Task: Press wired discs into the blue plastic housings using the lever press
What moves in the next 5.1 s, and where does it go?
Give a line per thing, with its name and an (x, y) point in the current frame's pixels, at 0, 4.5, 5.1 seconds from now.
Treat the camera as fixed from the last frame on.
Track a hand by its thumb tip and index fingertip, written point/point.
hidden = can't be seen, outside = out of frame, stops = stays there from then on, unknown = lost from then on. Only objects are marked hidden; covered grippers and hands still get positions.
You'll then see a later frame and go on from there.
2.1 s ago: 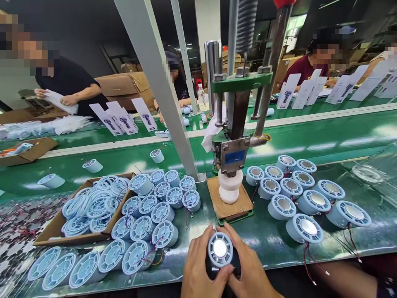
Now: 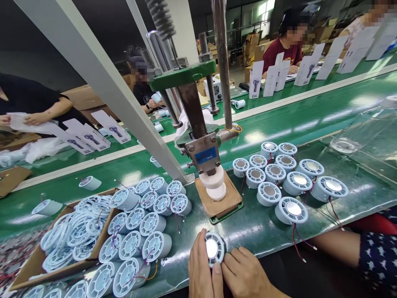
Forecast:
blue housing with wired disc: (213, 249) hidden (314, 168)
blue housing with wired disc: (329, 189) (253, 171) (228, 243)
blue plastic grille ring: hidden (202, 244) (201, 261)
left hand: (209, 259)/(202, 234) (200, 262)/(203, 229) (204, 273)/(186, 243)
right hand: (226, 268)/(225, 274) (249, 177)/(251, 160) (233, 260)/(218, 228)

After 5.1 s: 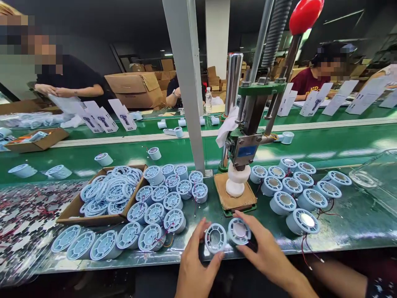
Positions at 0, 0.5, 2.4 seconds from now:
press lever with red knob: (292, 54) (292, 54) (281, 69)
blue housing with wired disc: (239, 232) (218, 241) (212, 227)
blue plastic grille ring: (215, 238) (217, 239) (213, 225)
left hand: (216, 250)/(205, 220) (215, 251)/(212, 223) (218, 225)/(208, 205)
right hand: (243, 246)/(234, 215) (222, 247)/(222, 223) outside/(279, 17)

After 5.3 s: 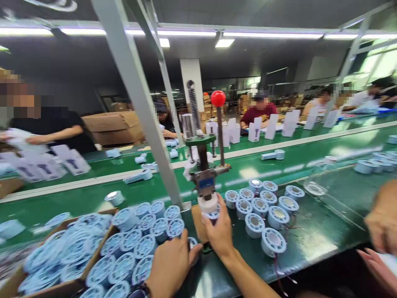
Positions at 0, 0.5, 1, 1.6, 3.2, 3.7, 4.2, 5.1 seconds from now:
blue housing with wired disc: (211, 212) hidden hidden (313, 221) stops
blue housing with wired disc: (192, 248) (194, 264) (192, 259) (224, 275) (205, 280) (206, 269) (207, 258) (211, 215)
blue plastic grille ring: (211, 210) hidden hidden (315, 217) (315, 217) (315, 217) (315, 217) hidden
blue plastic grille ring: hidden hidden (73, 255) (201, 293) (204, 274) (206, 264) (209, 254) hidden
left hand: (196, 246)/(188, 237) (83, 258)/(84, 252) (75, 248)/(81, 238) (188, 294)/(190, 282) (203, 286)/(197, 255) unknown

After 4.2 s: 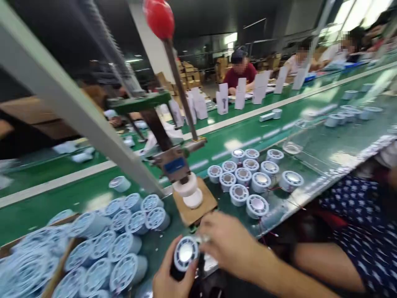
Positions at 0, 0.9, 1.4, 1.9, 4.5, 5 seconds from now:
press lever with red knob: (174, 66) (173, 67) (172, 67) (172, 78) (150, 73) (150, 73)
blue housing with wired disc: (186, 253) (184, 207) (184, 207) (184, 207) hidden hidden
blue housing with wired disc: (120, 184) (120, 184) (115, 188) (110, 193) (186, 261) (192, 259)

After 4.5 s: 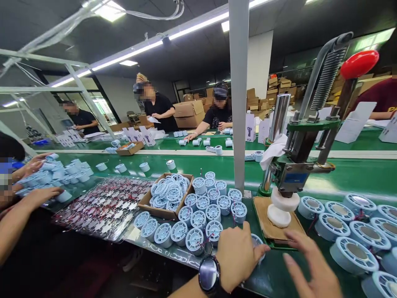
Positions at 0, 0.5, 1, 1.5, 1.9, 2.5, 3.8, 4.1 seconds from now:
blue housing with wired disc: (256, 247) (254, 252) (268, 251) (270, 258) (270, 257) (291, 263) (263, 249) (264, 249)
blue plastic grille ring: hidden hidden hidden hidden (176, 187) (255, 254) (264, 247) (265, 247)
left hand: (267, 247)/(247, 232) (170, 185)/(170, 184) unknown
right hand: (290, 254)/(289, 233) (252, 260)/(245, 238) (275, 267)/(266, 236) (272, 270)/(267, 243) (275, 270)/(271, 243) (298, 279)/(291, 248) (278, 280)/(276, 280) (276, 271)/(272, 279)

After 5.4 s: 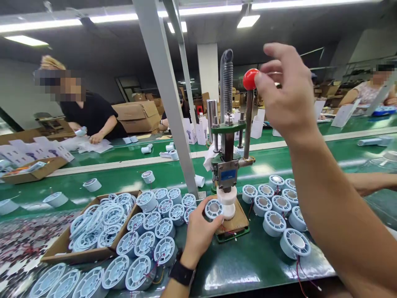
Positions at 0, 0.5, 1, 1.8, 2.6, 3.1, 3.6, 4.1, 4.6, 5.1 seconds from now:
press lever with red knob: (249, 103) (261, 113) (274, 124) (248, 109) stops
blue housing with wired disc: (215, 210) (225, 208) (226, 211) (237, 211) hidden hidden hidden hidden hidden hidden
blue plastic grille ring: (214, 209) hidden hidden (237, 208) hidden hidden hidden hidden hidden hidden
blue housing with wired disc: hidden hidden hidden (208, 261) hidden hidden hidden hidden (209, 265) (221, 263)
blue housing with wired disc: (148, 176) (148, 176) (148, 176) (148, 176) (148, 176) (164, 178) (155, 160) hidden hidden hidden
left hand: (221, 217)/(217, 200) (232, 212)/(226, 194) (231, 222)/(223, 198) (210, 265)/(215, 252) (172, 218)/(174, 212) (167, 178)/(167, 173) (161, 160)/(158, 156) outside (140, 241)/(145, 232) (97, 229)/(94, 229)

